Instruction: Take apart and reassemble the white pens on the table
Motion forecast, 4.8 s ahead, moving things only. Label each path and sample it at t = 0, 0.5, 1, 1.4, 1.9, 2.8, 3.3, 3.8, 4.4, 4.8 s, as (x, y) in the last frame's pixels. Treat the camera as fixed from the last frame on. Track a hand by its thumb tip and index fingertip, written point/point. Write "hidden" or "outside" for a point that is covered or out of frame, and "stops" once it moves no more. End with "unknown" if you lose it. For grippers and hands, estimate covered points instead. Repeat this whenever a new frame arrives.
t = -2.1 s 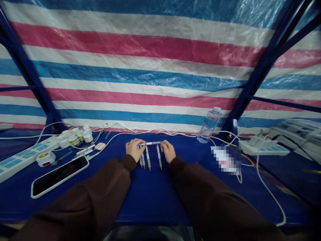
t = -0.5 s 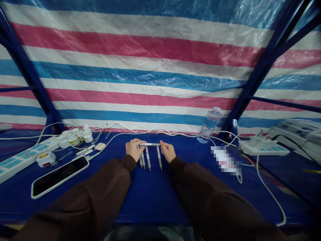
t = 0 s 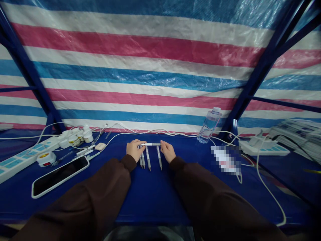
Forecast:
white pen with grey grip: (150, 144) (148, 140) (144, 145) (145, 146) (145, 145) (146, 146) (147, 146) (153, 152) (154, 154) (154, 154)
left hand: (145, 145)/(147, 142) (142, 138)/(137, 133) (140, 137)/(136, 131) (141, 137)/(137, 133) (141, 137)/(136, 132) (142, 137)/(138, 134) (145, 139)/(142, 135) (147, 146)/(146, 147) (151, 151)/(145, 153) (151, 153)/(145, 153)
right hand: (161, 141)/(164, 149) (160, 142)/(160, 151) (159, 143)/(160, 151) (159, 143)/(160, 150) (159, 142)/(161, 150) (158, 144)/(159, 150) (151, 154)/(157, 158) (153, 157)/(157, 162) (153, 160)/(156, 162) (152, 160)/(155, 162)

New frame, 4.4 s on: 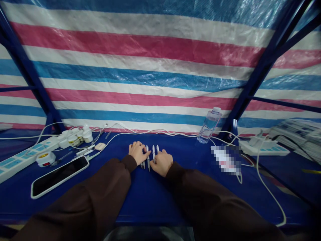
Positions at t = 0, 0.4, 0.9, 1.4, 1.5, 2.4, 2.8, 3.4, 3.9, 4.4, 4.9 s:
white pen with removable grip: (148, 159) (148, 158) (146, 157) (146, 152) (146, 149) (147, 141) (146, 145) (153, 141) (152, 142) stops
left hand: (150, 151)/(145, 153) (151, 153)/(145, 153) (148, 152)/(144, 154) (147, 146)/(145, 148) (147, 144)/(145, 146) (147, 144)/(140, 132) (150, 148)/(144, 136) (147, 143)/(148, 140) (145, 140)/(146, 146) (141, 138)/(140, 145) (138, 137)/(138, 145)
right hand: (153, 160)/(156, 162) (152, 160)/(155, 162) (153, 160)/(156, 162) (154, 159)/(156, 162) (154, 159)/(156, 162) (156, 149)/(151, 142) (157, 149)/(150, 142) (165, 145)/(159, 139) (164, 146)/(159, 141) (159, 143)/(159, 147) (160, 143)/(160, 145)

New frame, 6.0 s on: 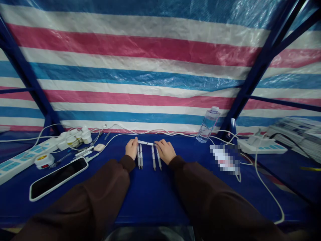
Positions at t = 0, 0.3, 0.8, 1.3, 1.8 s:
white pen with removable grip: (148, 143) (148, 143) (140, 136) stops
grey pen grip section: hidden hidden (161, 136) (169, 137) (167, 139)
right hand: (157, 146)/(154, 142) (159, 146)/(156, 145) (165, 142)/(162, 136) (168, 141)/(168, 137) (166, 141)/(168, 137)

